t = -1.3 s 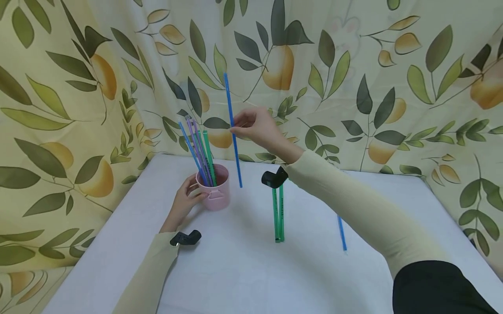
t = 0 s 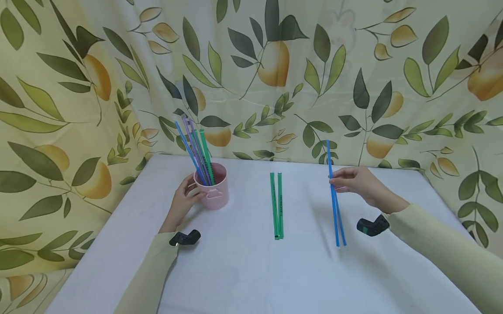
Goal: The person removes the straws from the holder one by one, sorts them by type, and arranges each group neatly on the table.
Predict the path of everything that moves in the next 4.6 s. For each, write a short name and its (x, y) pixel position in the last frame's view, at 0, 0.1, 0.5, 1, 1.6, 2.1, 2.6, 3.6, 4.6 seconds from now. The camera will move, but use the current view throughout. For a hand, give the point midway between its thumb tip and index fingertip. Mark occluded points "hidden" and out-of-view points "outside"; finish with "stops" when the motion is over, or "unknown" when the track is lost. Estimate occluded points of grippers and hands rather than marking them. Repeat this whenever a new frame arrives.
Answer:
blue straw: (333, 194) (335, 195) (335, 202) (335, 203) (335, 206) (331, 208) stops
right hand: (338, 179) (341, 182) (341, 188) (340, 190) (340, 193) (341, 194) (341, 191) (335, 176) (300, 156)

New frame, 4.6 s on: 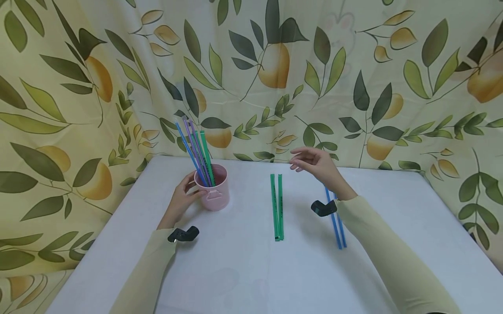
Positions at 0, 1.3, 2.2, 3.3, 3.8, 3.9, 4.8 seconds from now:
purple straw: (200, 153) (200, 153) (200, 153) (192, 155) (191, 156) (191, 156) (198, 134)
right hand: (301, 157) (227, 149) (209, 154) (202, 159) (202, 161) (203, 161) (208, 140)

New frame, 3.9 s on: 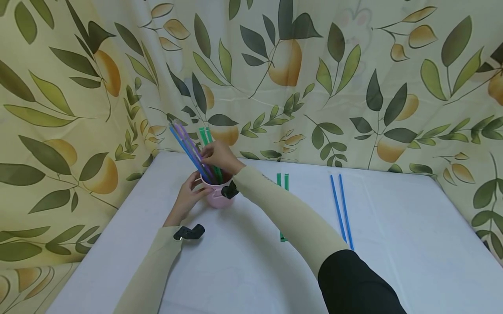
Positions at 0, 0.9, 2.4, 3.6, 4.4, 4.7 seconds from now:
purple straw: (198, 154) (206, 132) (248, 141) (300, 167) (350, 191) (359, 197)
right hand: (210, 159) (216, 138) (254, 138) (306, 162) (355, 179) (363, 185)

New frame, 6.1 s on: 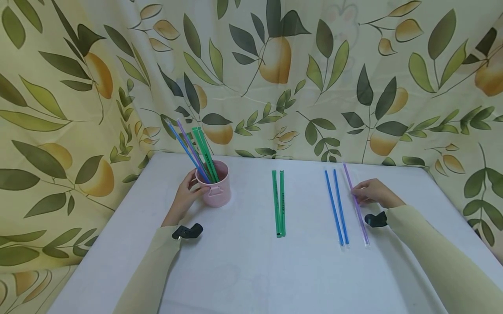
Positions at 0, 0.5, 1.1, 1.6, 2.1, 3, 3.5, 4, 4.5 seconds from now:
right hand: (360, 193) (360, 195) (361, 194) (362, 192) (367, 174) (344, 149) (313, 140) (281, 137) (256, 140)

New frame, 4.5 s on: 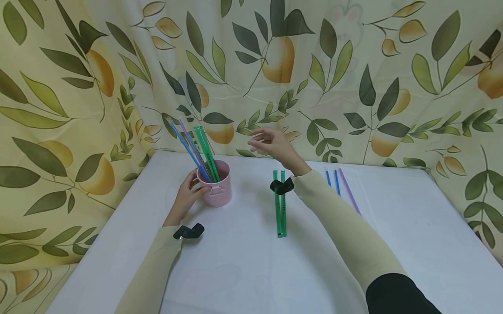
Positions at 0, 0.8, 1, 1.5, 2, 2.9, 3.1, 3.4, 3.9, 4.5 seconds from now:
wrapped green straw: (210, 154) (210, 154) (210, 154) (210, 154) (210, 155) (212, 153) (212, 152) (212, 149) (212, 145) (214, 140)
right hand: (258, 140) (235, 144) (230, 146) (224, 149) (220, 155) (221, 152) (221, 151) (221, 147) (220, 142) (221, 131)

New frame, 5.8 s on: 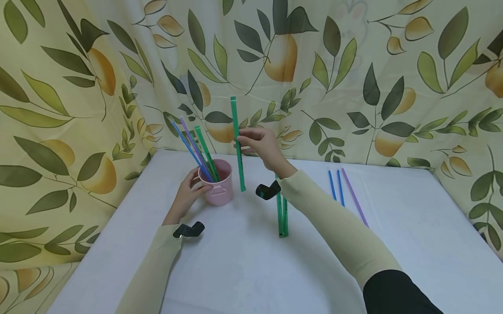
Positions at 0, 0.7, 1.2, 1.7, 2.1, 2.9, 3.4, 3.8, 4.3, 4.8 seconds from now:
wrapped green straw: (238, 144) (272, 165) (289, 178) (296, 187) (296, 192) (296, 195) (296, 198) (295, 201) stops
right hand: (246, 135) (279, 154) (297, 165) (304, 174) (305, 178) (305, 181) (304, 184) stops

